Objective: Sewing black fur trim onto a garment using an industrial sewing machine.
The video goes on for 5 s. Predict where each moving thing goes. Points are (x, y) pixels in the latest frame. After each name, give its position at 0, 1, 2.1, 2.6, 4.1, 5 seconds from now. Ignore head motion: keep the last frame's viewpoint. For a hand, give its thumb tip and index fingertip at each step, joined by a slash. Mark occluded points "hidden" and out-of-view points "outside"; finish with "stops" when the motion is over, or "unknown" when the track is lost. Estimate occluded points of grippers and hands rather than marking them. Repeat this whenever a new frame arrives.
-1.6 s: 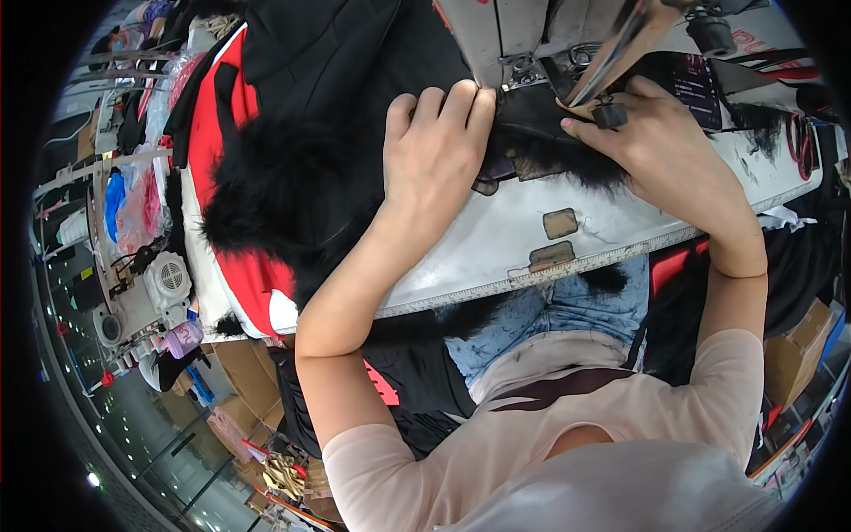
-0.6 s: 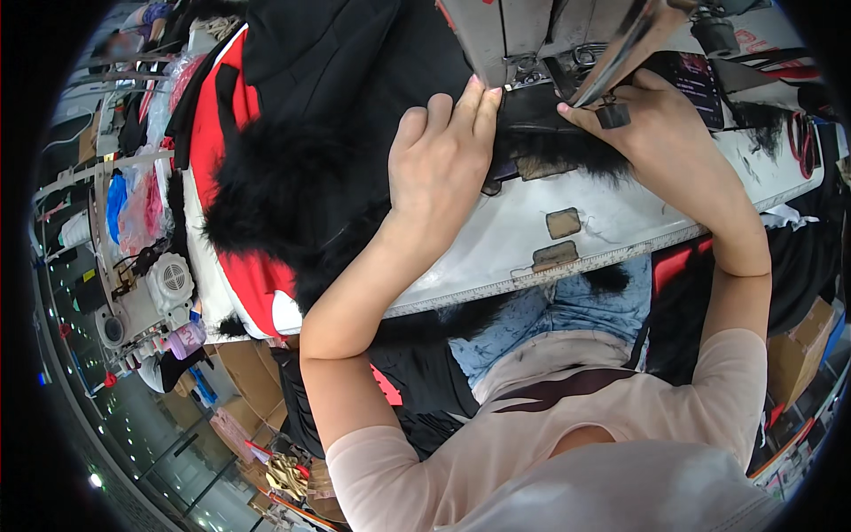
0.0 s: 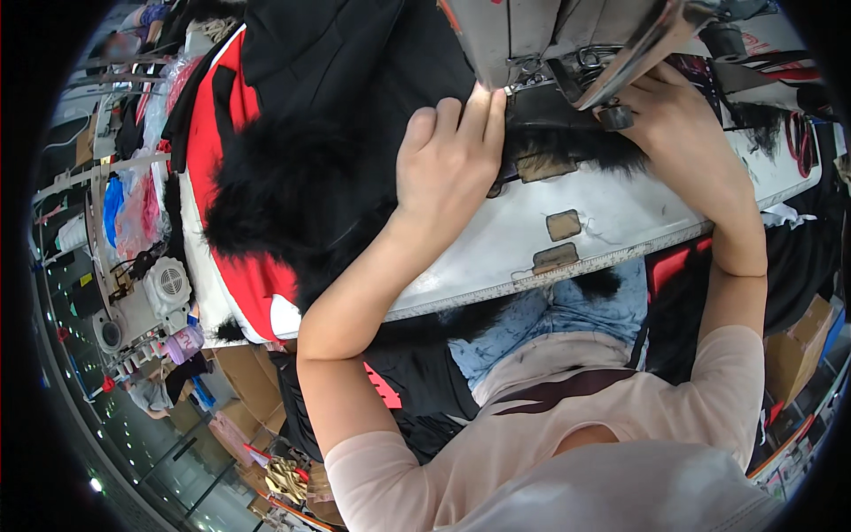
left hand: (473, 136)/(488, 97) (471, 147)/(492, 110) (481, 142)/(493, 97) (481, 141)/(491, 96) (480, 162)/(485, 117) (475, 167)/(484, 121)
right hand: (639, 130)/(602, 105) (614, 127)/(557, 102) (601, 119)/(546, 93) (597, 115)/(545, 94) (599, 156)/(553, 112) (560, 99)/(538, 77)

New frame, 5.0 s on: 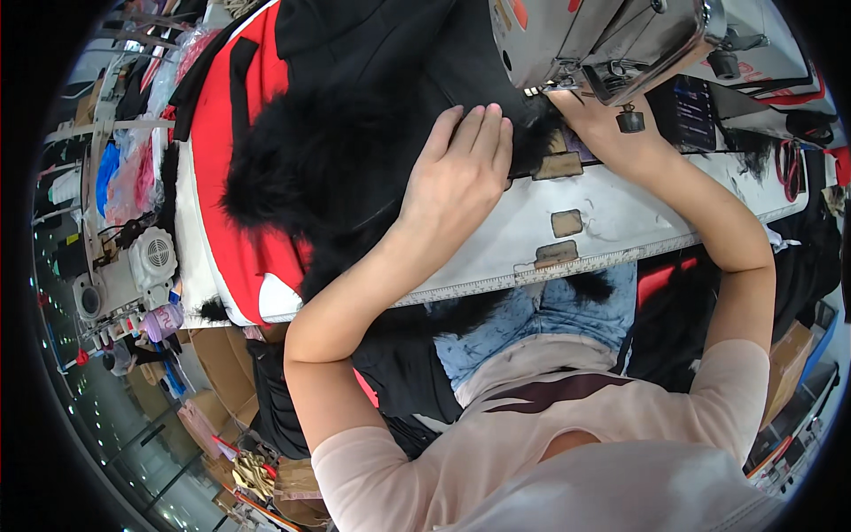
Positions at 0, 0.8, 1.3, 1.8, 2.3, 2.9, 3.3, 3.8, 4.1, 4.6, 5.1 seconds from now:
left hand: (485, 164)/(499, 121) (491, 159)/(502, 122) (497, 153)/(505, 123) (502, 151)/(515, 114) (492, 147)/(520, 105) (494, 144)/(515, 104) (493, 133)/(510, 93) (481, 140)/(492, 105) (503, 155)/(512, 117) (489, 167)/(497, 131) (486, 142)/(492, 132)
right hand: (568, 111)/(551, 87) (596, 123)/(578, 109) (609, 127)/(585, 105) (607, 121)/(581, 101) (582, 109)/(573, 95) (576, 108)/(581, 97) (593, 109)/(589, 102) (587, 102)/(593, 99) (610, 114)/(586, 92) (585, 111)/(549, 91) (554, 88)/(568, 95)

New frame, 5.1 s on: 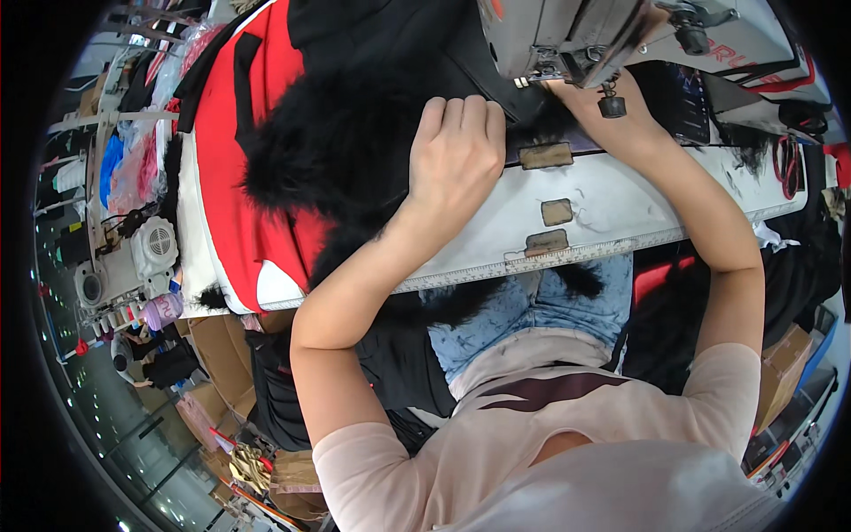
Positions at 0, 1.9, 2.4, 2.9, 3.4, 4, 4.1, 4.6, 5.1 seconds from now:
black garment with fur trim: (388, 106) (386, 109) (407, 90) (405, 95) (401, 97) (400, 96) (399, 97) (397, 91) (400, 86)
left hand: (480, 133)/(485, 123) (480, 155)/(491, 117) (504, 133)/(522, 95) (487, 152)/(501, 112) (486, 145)/(501, 103) (485, 138)/(500, 98) (486, 138)/(502, 98) (486, 122)/(490, 109) (483, 135)/(498, 104)
right hand: (546, 81)/(562, 88) (562, 96)/(537, 81) (591, 89)/(577, 64) (584, 90)/(584, 81) (577, 98)/(543, 84) (576, 105)/(576, 96) (579, 106)/(580, 98) (586, 93)/(564, 81) (573, 89)/(578, 90)

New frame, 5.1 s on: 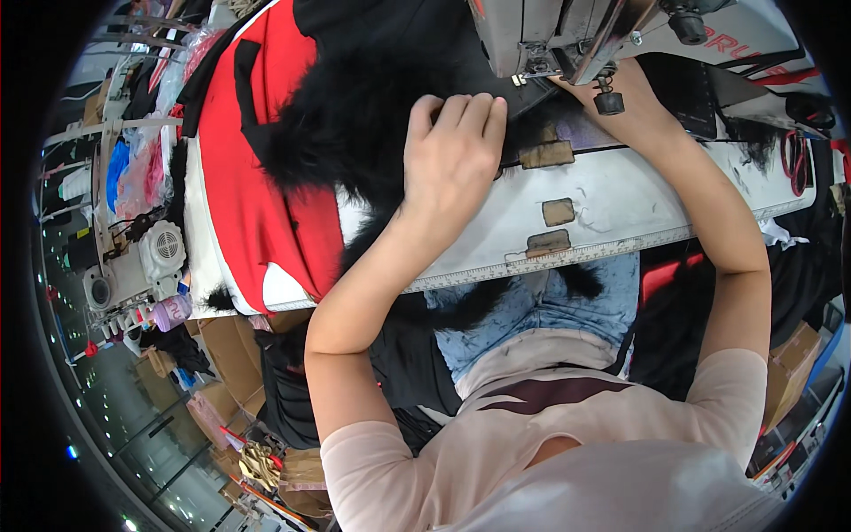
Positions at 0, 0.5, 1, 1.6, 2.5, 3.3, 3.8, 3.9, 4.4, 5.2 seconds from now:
black garment with fur trim: (396, 88) (396, 73) (399, 77) (398, 78) (399, 83) (404, 90) (408, 76) (414, 87) (398, 89) (412, 90)
left hand: (481, 135)/(496, 103) (481, 120)/(494, 86) (495, 120)/(505, 95) (489, 128)/(504, 87) (483, 133)/(498, 92) (495, 132)/(505, 91) (490, 121)/(458, 50) (407, 80)/(367, 47) (460, 130)/(469, 94) (492, 138)/(495, 112)
right hand: (573, 85)/(578, 86) (591, 84)/(590, 79) (573, 93)/(563, 80) (583, 100)/(580, 95) (586, 109)/(558, 78) (592, 97)/(596, 85) (592, 95)/(567, 67) (587, 93)/(562, 66) (558, 82)/(559, 76) (581, 89)/(566, 77)

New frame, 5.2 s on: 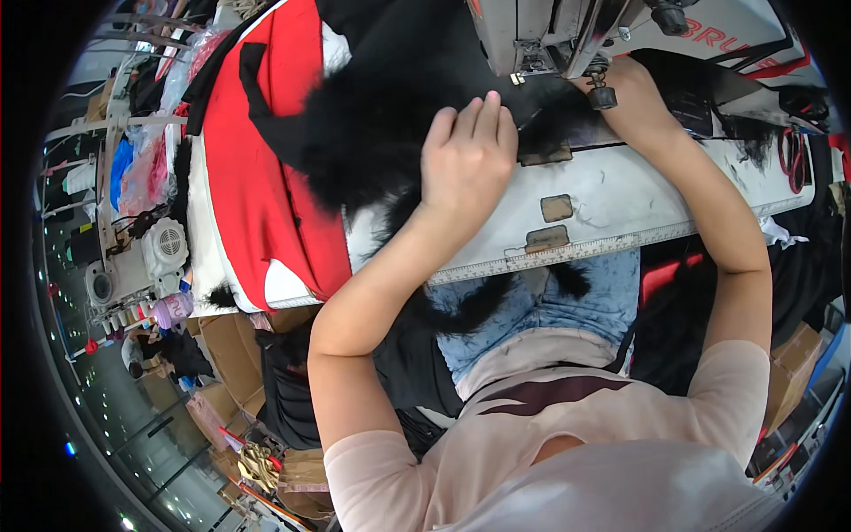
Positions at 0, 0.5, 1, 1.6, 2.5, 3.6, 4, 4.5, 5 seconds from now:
left hand: (495, 136)/(499, 111) (492, 126)/(509, 93) (496, 131)/(510, 97) (480, 127)/(492, 96) (486, 146)/(502, 113) (491, 121)/(510, 92) (496, 145)/(510, 98) (487, 141)/(510, 95) (486, 137)/(508, 87)
right hand: (583, 89)/(569, 78) (600, 89)/(595, 79) (582, 96)/(549, 73) (581, 87)/(584, 82) (564, 100)/(544, 85) (567, 97)/(575, 96) (580, 101)/(576, 93) (573, 90)/(582, 89) (573, 88)/(591, 95)

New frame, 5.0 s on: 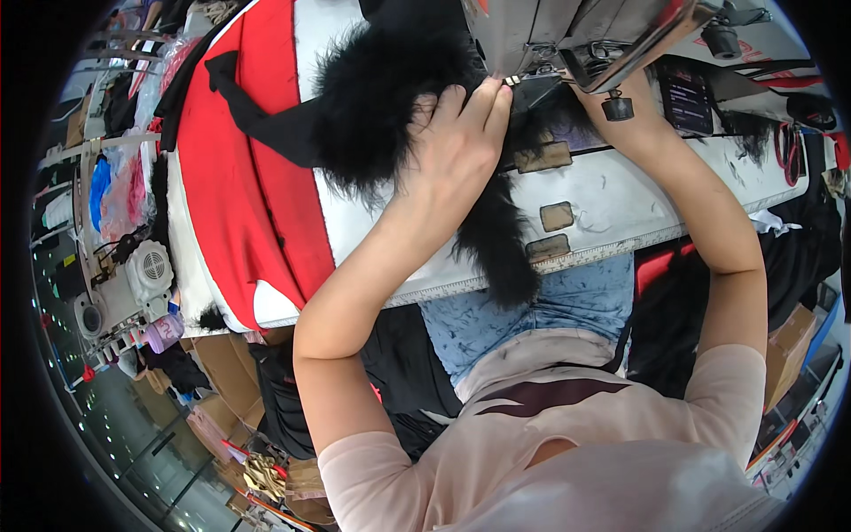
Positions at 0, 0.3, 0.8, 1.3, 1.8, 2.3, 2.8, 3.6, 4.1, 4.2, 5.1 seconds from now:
left hand: (475, 140)/(497, 86) (477, 141)/(499, 93) (472, 130)/(492, 89) (480, 120)/(490, 92) (482, 120)/(495, 96) (483, 122)/(491, 100) (483, 121)/(493, 102) (274, 134)/(274, 99) (487, 170)/(467, 137) (494, 179)/(478, 150) (508, 174)/(497, 146)
right hand: (565, 84)/(584, 91) (571, 94)/(584, 97) (575, 84)/(573, 81) (575, 87)/(575, 83) (570, 86)/(568, 83) (569, 92)/(553, 80) (582, 96)/(582, 92) (568, 85)/(569, 77) (574, 81)/(541, 70) (573, 81)/(539, 72) (578, 97)/(567, 83)

